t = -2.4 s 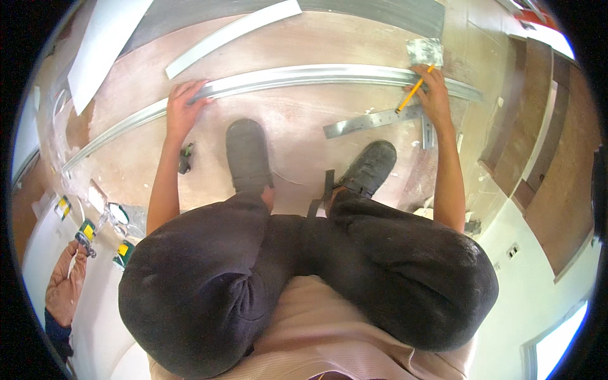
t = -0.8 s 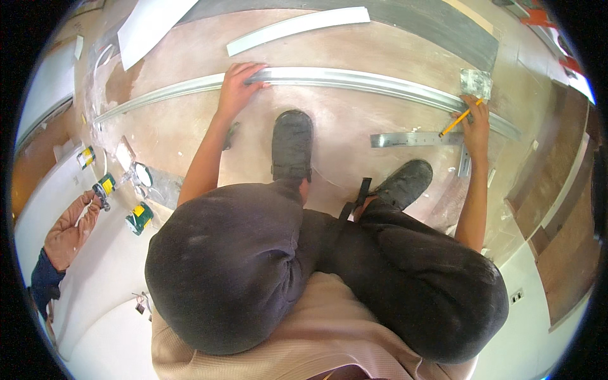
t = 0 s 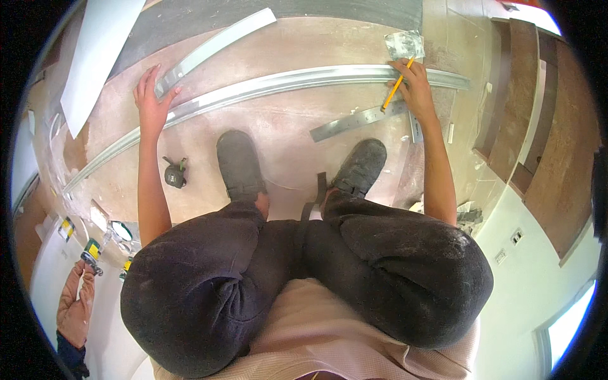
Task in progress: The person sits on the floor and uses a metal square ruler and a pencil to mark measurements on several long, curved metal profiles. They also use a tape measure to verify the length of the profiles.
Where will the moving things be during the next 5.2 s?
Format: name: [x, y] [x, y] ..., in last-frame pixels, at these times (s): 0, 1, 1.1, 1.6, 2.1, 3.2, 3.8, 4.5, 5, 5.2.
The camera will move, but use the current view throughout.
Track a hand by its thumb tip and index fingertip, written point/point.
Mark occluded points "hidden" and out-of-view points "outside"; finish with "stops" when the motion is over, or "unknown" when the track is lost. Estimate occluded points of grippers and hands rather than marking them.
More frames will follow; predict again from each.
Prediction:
long metal profile: [257, 87] [255, 86] [257, 85] [245, 88] [237, 93] [292, 88] stops
short metal profile: [213, 46] [218, 38] [221, 41] [252, 50] [266, 47] stops
yellow pencil: [397, 85] [401, 86] [400, 85] [402, 86] [392, 93] [294, 132] [311, 124] stops
black tape measure with green blade: [175, 175] [175, 175] [175, 175] [175, 175] [175, 175] [263, 117] [235, 121] [249, 90] [267, 71] [273, 66]
left hand: [180, 87]/[166, 67] [179, 73]/[178, 71] [181, 75]/[182, 74] [205, 64]/[202, 69] [202, 55]/[204, 50] [269, 128]/[263, 108] [243, 126]/[245, 101] [246, 101]/[257, 85] [239, 96]/[262, 82] [238, 92]/[262, 79]
right hand: [392, 83]/[393, 63] [393, 83]/[396, 65] [393, 83]/[396, 65] [395, 84]/[398, 65] [390, 85]/[392, 68] [276, 113]/[282, 111] [410, 91]/[412, 85] [475, 86]/[477, 82] stops

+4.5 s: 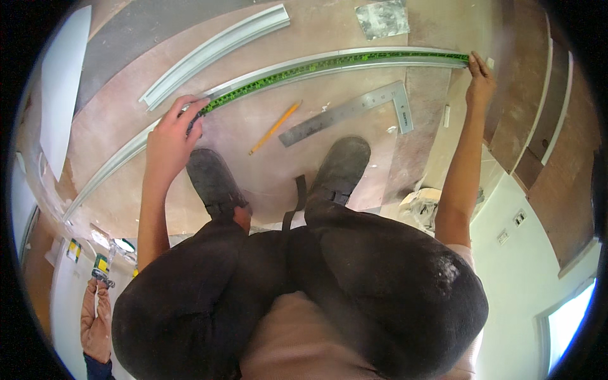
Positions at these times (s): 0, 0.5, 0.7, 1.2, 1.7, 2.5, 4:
long metal profile: [249, 85] [249, 85] [249, 85] [249, 85] [249, 85] [249, 85] [238, 78]
black tape measure with green blade: [188, 119] [195, 100] [198, 92] [185, 99] [184, 99] [182, 86] [153, 91]
left hand: [199, 118]/[207, 98] [190, 116]/[212, 93] [188, 111]/[211, 90] [187, 109]/[211, 90] [186, 111]/[210, 90] [230, 97]/[251, 67] [124, 90]/[130, 66]
right hand: [473, 59]/[475, 55] [476, 58]/[476, 54] [477, 59]/[476, 55] [361, 73]/[355, 50] [362, 68]/[355, 52] [365, 64]/[355, 50] [463, 42]/[466, 55]

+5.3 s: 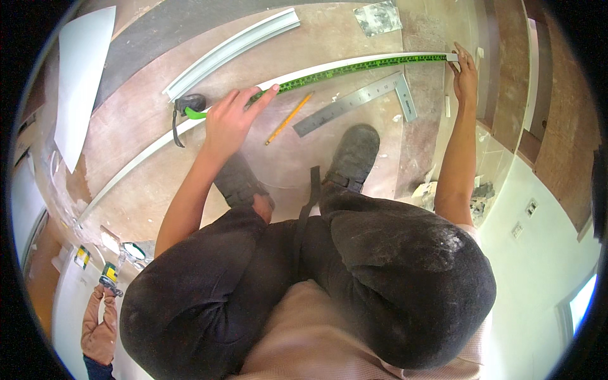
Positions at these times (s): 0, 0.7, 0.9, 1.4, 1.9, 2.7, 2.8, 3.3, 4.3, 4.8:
long metal profile: [264, 87] [277, 91] [273, 96] [272, 92] [260, 85] [250, 90] [250, 90] [249, 91] [252, 89] [260, 89]
black tape measure with green blade: [191, 104] [193, 115] [192, 116] [191, 116] [181, 109] [176, 112] [181, 113] [187, 116] [185, 111] [187, 108]
left hand: [251, 109]/[276, 87] [263, 109]/[271, 92] [263, 106]/[267, 88] [257, 113]/[277, 90] [237, 109]/[263, 87] [237, 116]/[234, 91] [223, 117]/[218, 94] [204, 123]/[198, 112] [237, 115]/[234, 96] [230, 111]/[255, 86]
right hand: [462, 52]/[455, 44] [458, 66]/[461, 57] [457, 61]/[460, 54] [460, 62]/[460, 56] [443, 55]/[447, 46] [445, 73]/[443, 66] [450, 74]/[448, 68] [440, 50]/[444, 49] stops

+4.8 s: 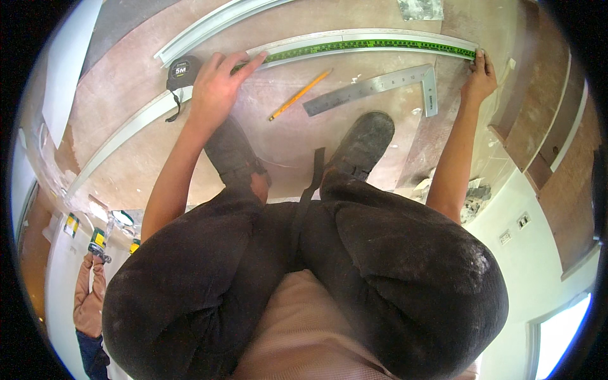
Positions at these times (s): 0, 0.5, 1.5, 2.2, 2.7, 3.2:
long metal profile: [269, 55] [272, 55] [276, 52] [265, 57] [234, 68] [222, 70]
yellow pencil: [300, 94] [300, 94] [300, 94] [300, 94] [300, 94] [290, 101]
black tape measure with green blade: [182, 73] [182, 75] [182, 74] [176, 77] [144, 137] [144, 171]
left hand: [232, 79]/[264, 53] [229, 75]/[268, 51] [228, 73]/[268, 48] [222, 69]/[250, 47] [140, 147]/[135, 135] [114, 185]/[116, 174]
right hand: [477, 51]/[481, 50] [477, 51]/[481, 51] [480, 53]/[484, 52] [481, 53]/[484, 52] [451, 41]/[453, 29] [316, 89]/[306, 74]

